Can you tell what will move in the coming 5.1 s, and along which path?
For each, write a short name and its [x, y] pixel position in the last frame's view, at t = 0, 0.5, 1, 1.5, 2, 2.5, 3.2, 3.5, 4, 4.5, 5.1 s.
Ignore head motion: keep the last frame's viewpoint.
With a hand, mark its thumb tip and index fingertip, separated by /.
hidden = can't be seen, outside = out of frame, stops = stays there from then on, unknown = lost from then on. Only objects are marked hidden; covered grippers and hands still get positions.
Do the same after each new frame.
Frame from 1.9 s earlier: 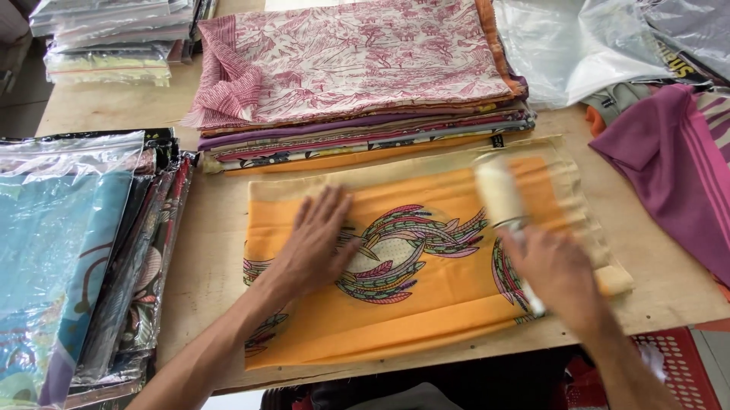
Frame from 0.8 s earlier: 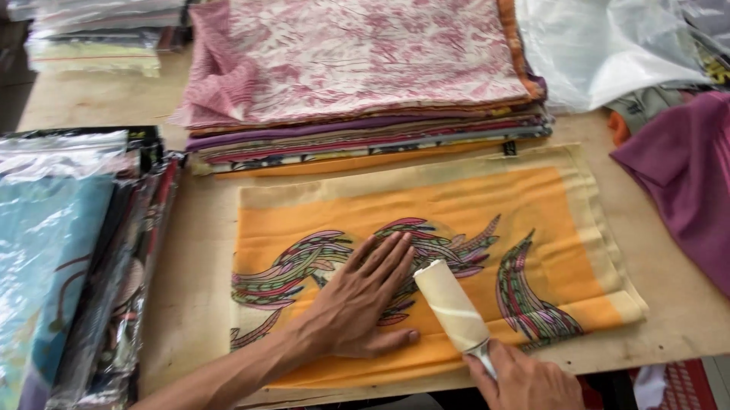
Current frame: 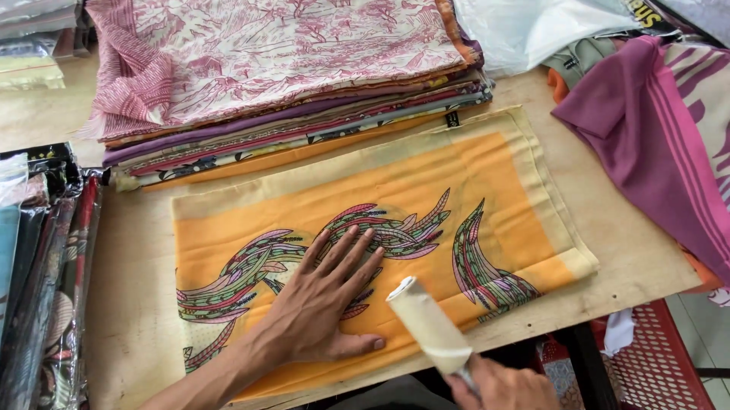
lint roller with white handle: [448, 352] [540, 293] [574, 279] [442, 314] [534, 244] [507, 243] [464, 230] [552, 189] [424, 234] [503, 180] [519, 168]
left hand: [387, 343]/[384, 247] [388, 348]/[381, 246] [387, 349]/[377, 245] [385, 347]/[368, 237] [383, 350]/[366, 238] [375, 317]/[351, 223] [360, 283]/[334, 204] [362, 287]/[335, 207] [344, 262]/[317, 193] stops
right hand: [455, 380]/[481, 371] [526, 322]/[558, 335] [556, 297]/[588, 335] [447, 337]/[476, 328] [516, 268]/[550, 284] [494, 262]/[528, 278] [456, 251]/[490, 268] [534, 201]/[565, 230] [421, 253]/[455, 261] [486, 195]/[525, 225] [502, 181]/[537, 209]

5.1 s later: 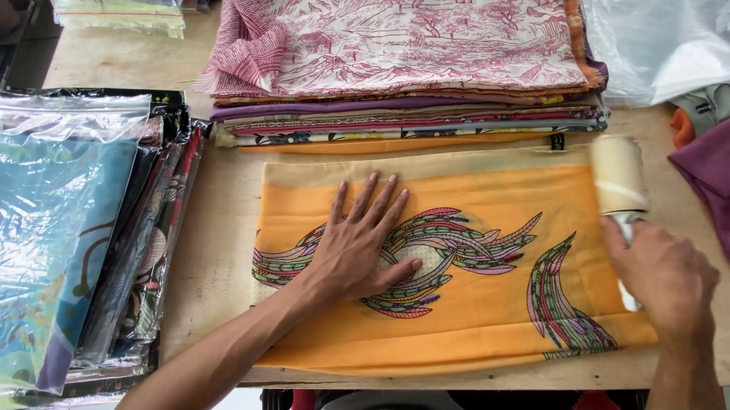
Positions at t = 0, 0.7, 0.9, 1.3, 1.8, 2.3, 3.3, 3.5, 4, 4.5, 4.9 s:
lint roller with white handle: [623, 207] [558, 214] [618, 204] [464, 244] [621, 211] [590, 230] [650, 249] [520, 320] [667, 288] [618, 326] [580, 342]
left hand: [421, 262]/[408, 189] [413, 250]/[410, 187] [414, 250]/[410, 187] [407, 237]/[399, 173] [409, 240]/[400, 176] [430, 272]/[426, 200] [444, 306]/[448, 223] [473, 321]/[474, 226] [478, 340]/[487, 243] [478, 356]/[489, 247] [479, 356]/[487, 247]
right hand: [600, 216]/[630, 255] [543, 226]/[574, 263] [592, 212]/[624, 248] [460, 264]/[496, 274] [593, 216]/[619, 256] [566, 243]/[593, 284] [617, 261]/[640, 305] [510, 337]/[541, 346] [636, 299]/[659, 340] [596, 343]/[629, 385] [563, 372]/[590, 377]

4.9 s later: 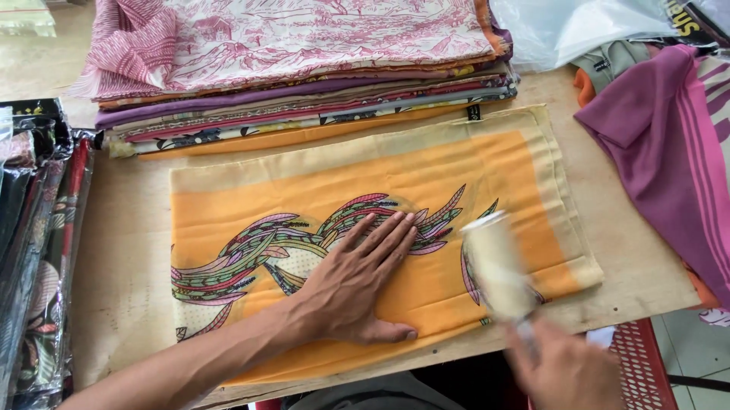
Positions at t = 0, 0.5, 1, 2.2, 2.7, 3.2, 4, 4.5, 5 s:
orange feather-print scarf: [379, 244] [379, 244] [379, 244] [379, 244] [379, 244] [379, 244] [369, 267] [374, 254] [375, 239]
lint roller with white handle: [512, 304] [600, 279] [566, 249] [492, 190] [602, 151] [601, 164] stops
left hand: [419, 337]/[417, 227] [420, 338]/[417, 228] [422, 320]/[407, 222] [384, 234]/[371, 166] [353, 255]/[339, 193] [199, 352]/[132, 313] [177, 385]/[198, 364] [127, 317]/[127, 311] outside
right hand: [505, 332]/[530, 332] [578, 292]/[602, 314] [548, 262]/[575, 293] [488, 209]/[521, 227] [590, 161]/[621, 183] [399, 306]/[404, 264] [275, 351]/[257, 330] [506, 284]/[480, 254] [679, 219]/[698, 203]

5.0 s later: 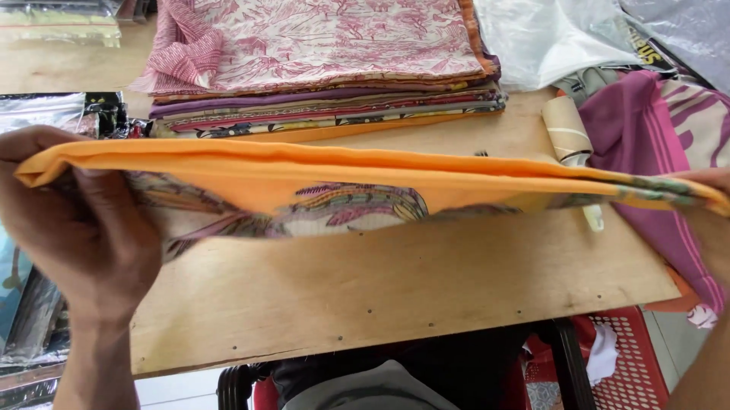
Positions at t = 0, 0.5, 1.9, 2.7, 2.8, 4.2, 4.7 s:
orange feather-print scarf: [376, 191] [404, 253] [393, 238] [396, 232] [396, 232] [390, 242] [389, 241]
left hand: [87, 152]/[81, 158] [199, 188]/[190, 187] [268, 211]/[266, 176] [306, 167]/[300, 160] [307, 163]/[299, 162] [276, 358]/[268, 326] [266, 338]/[261, 336]
right hand: [637, 199]/[653, 186] [562, 157]/[561, 146] [458, 199]/[461, 161] [321, 311]/[294, 254] [319, 316]/[290, 259] [580, 270]/[597, 286] [581, 272]/[595, 291]

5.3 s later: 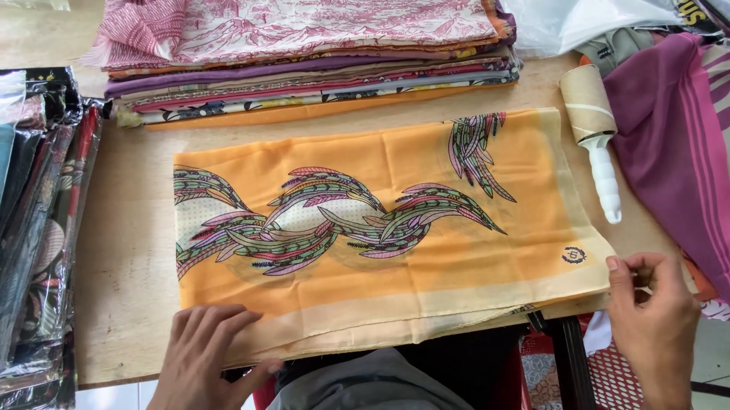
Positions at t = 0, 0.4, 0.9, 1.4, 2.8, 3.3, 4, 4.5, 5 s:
left hand: [282, 361]/[258, 319] [302, 334]/[299, 320] [238, 355]/[242, 338] [186, 357]/[202, 358] [323, 257]/[306, 200] [246, 274]/[197, 229] [291, 195]/[261, 147] [296, 247]/[280, 184] [303, 273]/[293, 209]
right hand: [615, 260]/[629, 270] [677, 239]/[683, 235] [649, 267]/[660, 263] [625, 280]/[626, 279] [381, 245]/[382, 190] [486, 180]/[507, 135] [493, 155]/[511, 115] [450, 226]/[457, 173] [583, 173]/[614, 146]

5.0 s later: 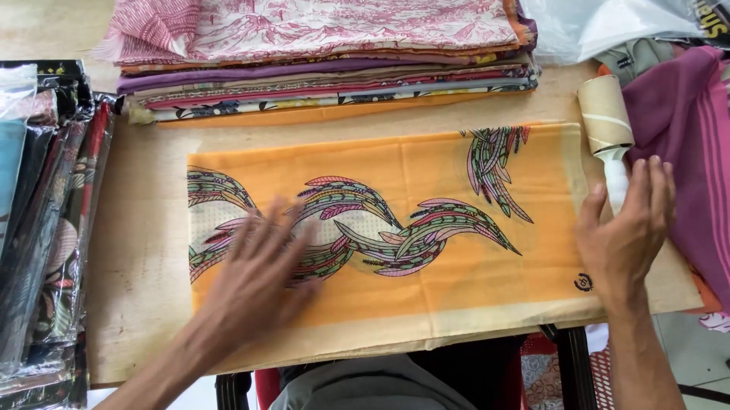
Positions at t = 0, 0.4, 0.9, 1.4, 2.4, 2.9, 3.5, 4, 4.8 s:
lint roller with white handle: [610, 143] [613, 141] [402, 318] [422, 320] [459, 333] [539, 305] [445, 347] [600, 302] [487, 262]
left hand: [320, 278]/[311, 214] [354, 301]/[356, 245] [374, 303]/[363, 205] [376, 310]/[382, 216] [409, 318]/[409, 215] [419, 318]/[426, 217] [420, 325]/[423, 215] [419, 331]/[421, 213] [402, 229]/[382, 157]
right hand: [603, 185]/[636, 160] [598, 158]/[623, 175] [397, 342]/[420, 345] [417, 340]/[444, 334] [460, 349]/[478, 346] [528, 322]/[546, 345] [453, 361]/[464, 343] [580, 314]/[598, 342] [477, 281]/[505, 294]

